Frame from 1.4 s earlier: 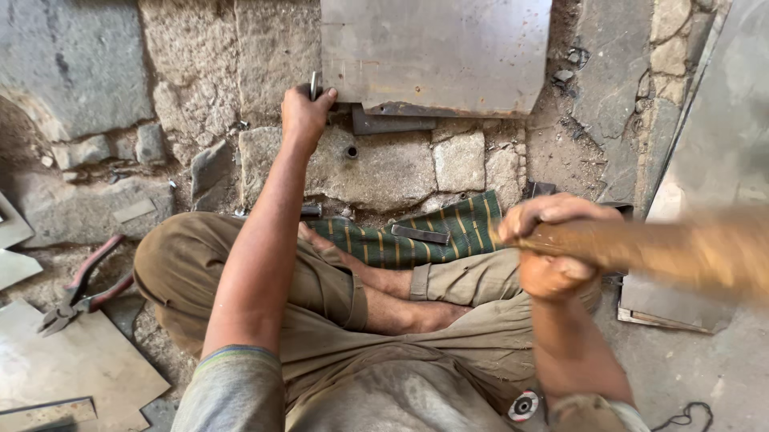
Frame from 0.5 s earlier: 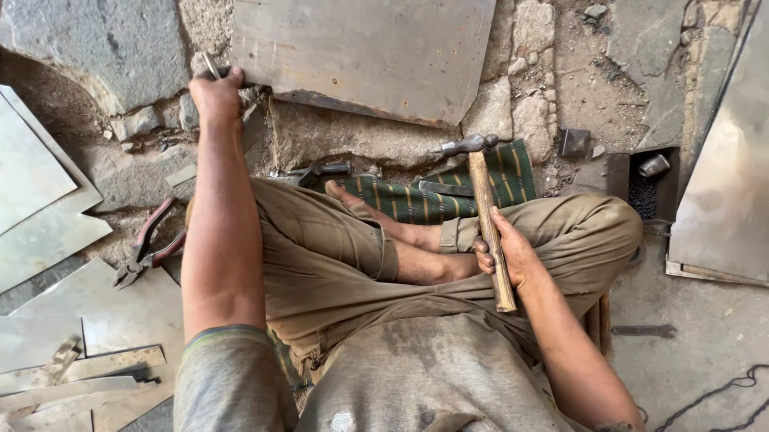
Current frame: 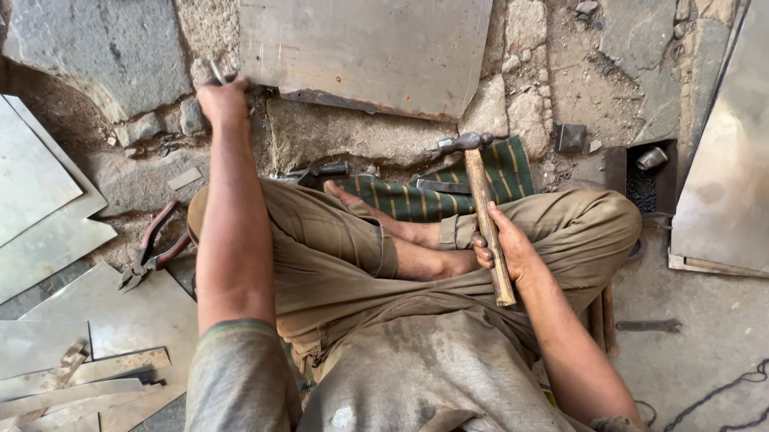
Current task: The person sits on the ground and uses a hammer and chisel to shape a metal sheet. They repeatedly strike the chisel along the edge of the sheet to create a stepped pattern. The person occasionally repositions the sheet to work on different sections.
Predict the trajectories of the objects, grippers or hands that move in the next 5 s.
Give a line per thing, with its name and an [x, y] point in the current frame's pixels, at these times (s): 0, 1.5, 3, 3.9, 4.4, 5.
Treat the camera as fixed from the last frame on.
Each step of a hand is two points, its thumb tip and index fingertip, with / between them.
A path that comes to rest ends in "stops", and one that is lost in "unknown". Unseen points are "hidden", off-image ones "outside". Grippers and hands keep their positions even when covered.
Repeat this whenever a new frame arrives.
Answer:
ball-peen hammer with wooden handle: [483, 206] [474, 156] [487, 174] [481, 175] [608, 131] [476, 146]
large rust-spotted metal sheet: [363, 53] [351, 45] [313, 36] stops
small steel chisel punch: [217, 72] [293, 91] [278, 76] [311, 84] [348, 87] [347, 77]
left hand: [233, 74]/[234, 75] [320, 93]/[322, 89] [301, 74]/[296, 78] [302, 70]/[299, 70] [363, 83]/[350, 81] [362, 74]/[357, 72]
right hand: [493, 204]/[476, 223] [481, 195]/[473, 200] [493, 188]/[479, 205] [488, 192]/[475, 211] [555, 204]/[529, 206] [481, 191]/[474, 196]

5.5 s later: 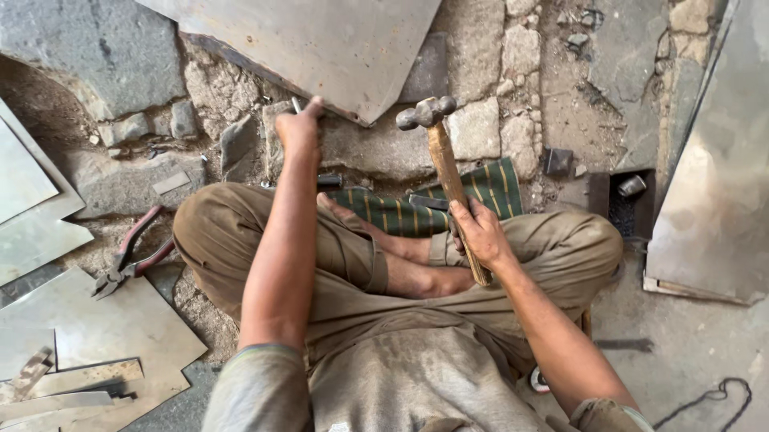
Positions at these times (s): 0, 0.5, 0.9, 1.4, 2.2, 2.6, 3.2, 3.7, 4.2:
ball-peen hammer with wooden handle: [449, 178] [712, 268] [480, 197] [465, 232] [465, 232] [465, 232] [465, 232] [482, 189] [450, 148]
large rust-spotted metal sheet: [318, 48] [371, 43] [365, 42] outside [513, 37] [518, 53] [506, 50] stops
small steel chisel punch: [297, 106] [360, 94] [357, 90] [335, 87] [299, 81] [298, 84] [324, 95] [359, 85] [370, 93]
left hand: [315, 98]/[313, 103] [378, 89]/[357, 88] [376, 89]/[364, 92] [321, 116]/[320, 124] [319, 82]/[316, 91] [313, 87]/[311, 95] [315, 83]/[306, 84] [366, 83]/[359, 75] [384, 93]/[379, 92]
right hand: [457, 204]/[456, 215] [526, 202]/[515, 171] [489, 224]/[486, 235] [486, 39]/[467, 51] [454, 91]/[449, 99] [445, 100]/[440, 106] [451, 177]/[464, 180] [480, 233]/[481, 225] [457, 188]/[462, 189]

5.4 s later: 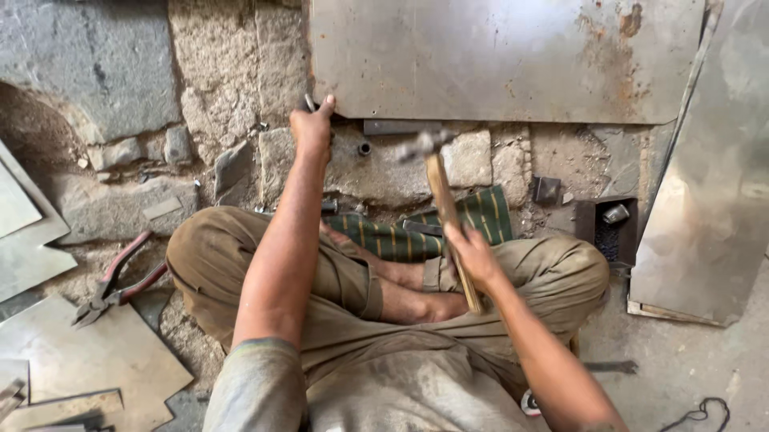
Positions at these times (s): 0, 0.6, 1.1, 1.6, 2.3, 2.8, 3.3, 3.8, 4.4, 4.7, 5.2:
ball-peen hammer with wooden handle: [447, 214] [450, 236] [450, 236] [452, 250] [435, 194] [473, 190] [437, 178] [443, 246] [443, 246] [436, 240] [470, 220]
large rust-spotted metal sheet: [502, 58] [421, 86] [421, 97] [391, 90] [391, 90] [388, 69] [403, 61] [338, 73] [278, 80] [263, 81] [263, 81]
small steel chisel punch: [310, 103] [169, 134] [257, 127] [334, 121] [362, 129] [301, 150] [313, 121] [319, 120] [325, 118] [329, 118] [336, 121]
left hand: [333, 95]/[324, 99] [197, 119]/[198, 129] [196, 126]/[200, 132] [338, 112]/[332, 111] [374, 131]/[366, 126] [324, 132]/[320, 135] [336, 118]/[330, 118] [232, 105]/[238, 114] [174, 123]/[179, 127] [314, 106]/[310, 107] [341, 110]/[334, 111]
right hand: [450, 223]/[448, 230] [508, 139]/[502, 141] [502, 143]/[501, 150] [442, 260]/[446, 260] [443, 235]/[450, 228] [485, 245]/[474, 235] [444, 211]/[446, 219] [534, 157]/[519, 160] [457, 150]/[454, 152] [427, 234]/[432, 240] [457, 250]/[457, 246]

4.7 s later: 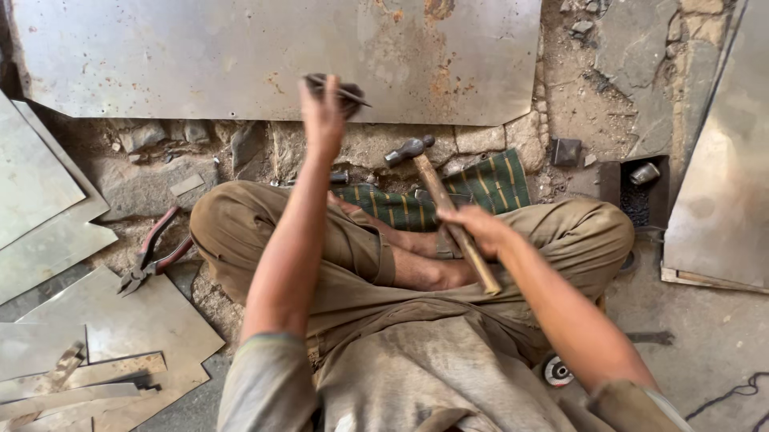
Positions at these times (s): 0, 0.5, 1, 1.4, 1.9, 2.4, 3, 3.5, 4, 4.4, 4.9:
ball-peen hammer with wooden handle: [449, 214] [479, 189] [532, 150] [460, 172] [665, 240] [465, 223] [465, 223] [465, 223] [465, 223] [474, 216] [458, 166]
large rust-spotted metal sheet: [274, 58] [274, 58] [274, 58] [274, 42] [269, 35] [260, 31] [235, 75] [251, 74] [241, 70] stops
small steel chisel punch: [339, 91] [347, 95] [375, 108] [324, 116] [332, 101] [303, 99] [250, 110] [210, 118] [353, 99] [369, 96] [385, 107]
left hand: [323, 80]/[319, 81] [350, 82]/[344, 84] [388, 112]/[386, 103] [336, 106]/[338, 115] [354, 95]/[348, 102] [329, 78]/[327, 86] [224, 109]/[220, 114] [235, 116]/[232, 112] [345, 85]/[338, 82] [379, 94]/[368, 91] [400, 111]/[398, 107]
right hand: [443, 209]/[450, 216] [471, 224]/[471, 219] [457, 192]/[466, 179] [466, 210]/[470, 210] [487, 180]/[490, 147] [484, 201]/[486, 202] [457, 107]/[456, 101] [452, 111]/[457, 106] [450, 130]/[463, 119] [469, 236]/[477, 233] [464, 195]/[476, 182]

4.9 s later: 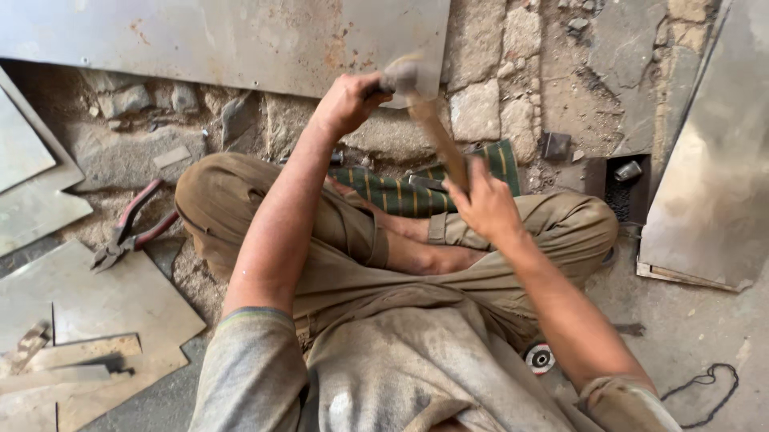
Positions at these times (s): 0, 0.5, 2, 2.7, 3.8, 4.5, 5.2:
ball-peen hammer with wooden handle: [445, 146] [457, 139] [468, 118] [490, 225] hidden [474, 138] [426, 106]
large rust-spotted metal sheet: [228, 43] [220, 22] [243, 14] outside [400, 31] [297, 25] [294, 35]
small steel chisel punch: [374, 88] [304, 100] [294, 82] [312, 92] hidden hidden hidden
left hand: [389, 92]/[386, 88] [328, 92]/[319, 103] [311, 74]/[288, 79] [330, 80]/[331, 88] [269, 98]/[254, 123] [373, 87]/[385, 40] [368, 84]/[383, 37]
right hand: [449, 175]/[462, 164] [460, 183]/[467, 178] [469, 144]/[480, 146] [503, 187]/[505, 194] [457, 146]/[447, 137] [469, 173]/[491, 139] [431, 139]/[440, 108]

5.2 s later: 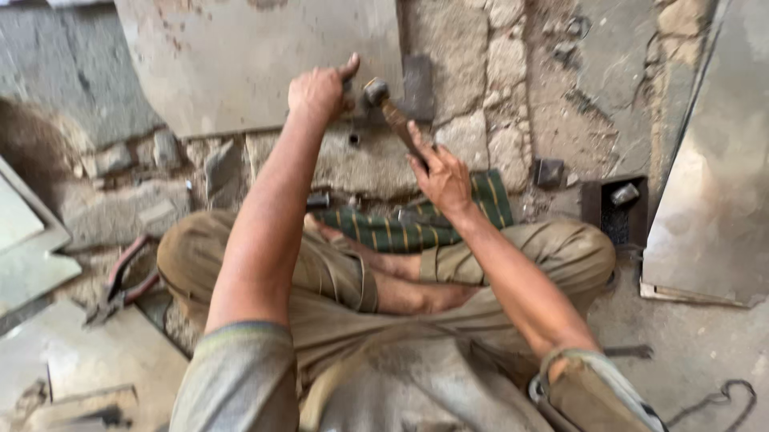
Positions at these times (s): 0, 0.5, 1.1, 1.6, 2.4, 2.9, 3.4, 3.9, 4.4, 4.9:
ball-peen hammer with wooden handle: [402, 130] [455, 242] [458, 246] [458, 246] [458, 246] [449, 253] [601, 223] [450, 191] [638, 235] [447, 213]
large rust-spotted metal sheet: [262, 62] [254, 51] [269, 45] [405, 63] [402, 67] [393, 68] [393, 68] [393, 68] [416, 45] [405, 48]
small steel chisel punch: hidden hidden [137, 104] [301, 104] [295, 104] [320, 107] [344, 116] [287, 78] [325, 87] [312, 82]
left hand: [346, 105]/[359, 57] [218, 88]/[209, 90] [172, 95]/[179, 104] [325, 109]/[320, 109] [318, 108]/[313, 113] [319, 95]/[313, 95] [358, 123]/[348, 118] [309, 82]/[309, 78] [347, 96]/[331, 94] [325, 90]/[313, 90]
right hand: [412, 160]/[418, 129] [440, 216]/[447, 192] [344, 88]/[348, 100] [449, 98]/[451, 98] [438, 97]/[441, 99] [441, 248]/[436, 255] [518, 274]/[500, 234] [455, 214]/[449, 214] [508, 226]/[494, 194] [450, 209]/[445, 224]

